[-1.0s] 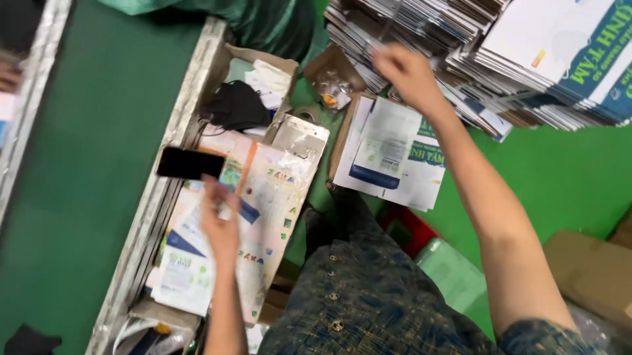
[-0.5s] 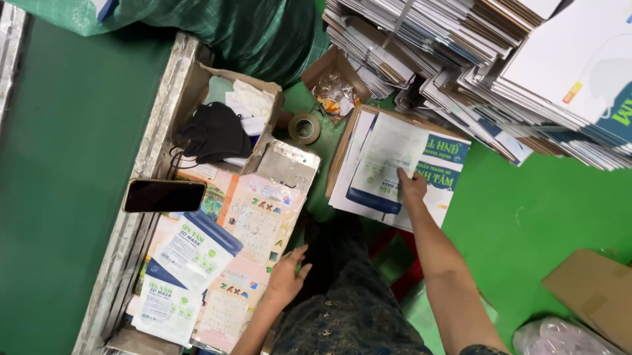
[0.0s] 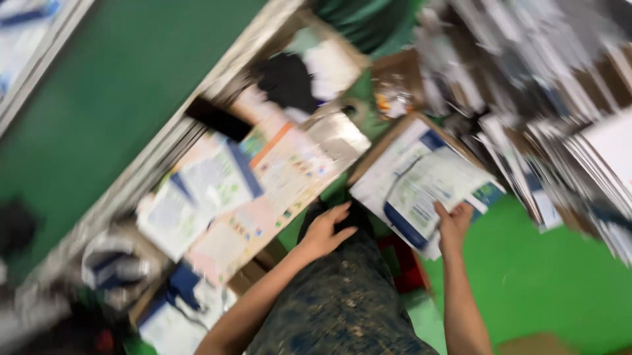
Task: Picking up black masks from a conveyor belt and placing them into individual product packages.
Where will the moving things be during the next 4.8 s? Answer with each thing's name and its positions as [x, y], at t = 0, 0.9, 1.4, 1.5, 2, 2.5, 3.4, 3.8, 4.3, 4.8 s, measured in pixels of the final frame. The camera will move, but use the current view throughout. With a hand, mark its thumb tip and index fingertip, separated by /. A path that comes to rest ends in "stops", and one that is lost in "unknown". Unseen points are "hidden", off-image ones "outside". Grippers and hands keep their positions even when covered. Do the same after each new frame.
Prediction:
stack of white and blue mask packages: [431, 195] [181, 302] [195, 310] [195, 315] [174, 300] [158, 238] [168, 245] stops
single white and blue mask package: [219, 177] [219, 177] [219, 177] [219, 177] [205, 200] hidden hidden hidden hidden hidden
bunch of black masks: [15, 227] [15, 227] [15, 227] [15, 227] [15, 227] [15, 227] [15, 227] [95, 163] [113, 179] [112, 143]
left hand: [353, 231]/[347, 202] [222, 272]/[209, 245] [215, 304]/[217, 284] [212, 310]/[214, 294] [201, 297]/[199, 283] [188, 220]/[193, 223] [54, 223]/outside [92, 180]/[66, 176] [65, 216]/[66, 196] [107, 165]/[98, 155]
right hand: [435, 205]/[454, 203] [238, 248]/[241, 243] [240, 179]/[241, 157] [249, 199]/[263, 179] [218, 230]/[209, 203] [245, 177]/[245, 171] [147, 252]/[146, 247] [138, 219]/[136, 214] [92, 185]/[86, 165] [85, 154]/[95, 135]

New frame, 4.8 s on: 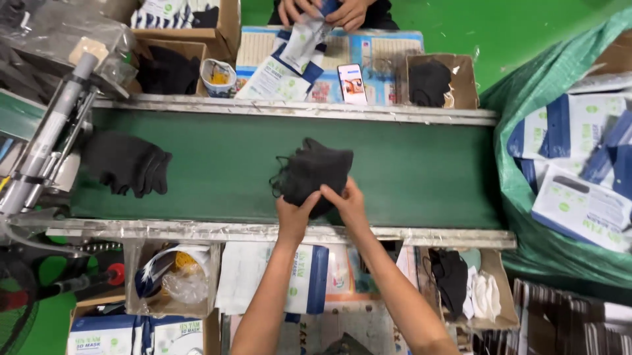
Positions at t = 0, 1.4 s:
bunch of black masks: [315, 173] [365, 269]
left hand: [321, 197]/[315, 180] [335, 275]/[328, 263]
right hand: [327, 184]/[330, 170] [363, 276]/[374, 257]

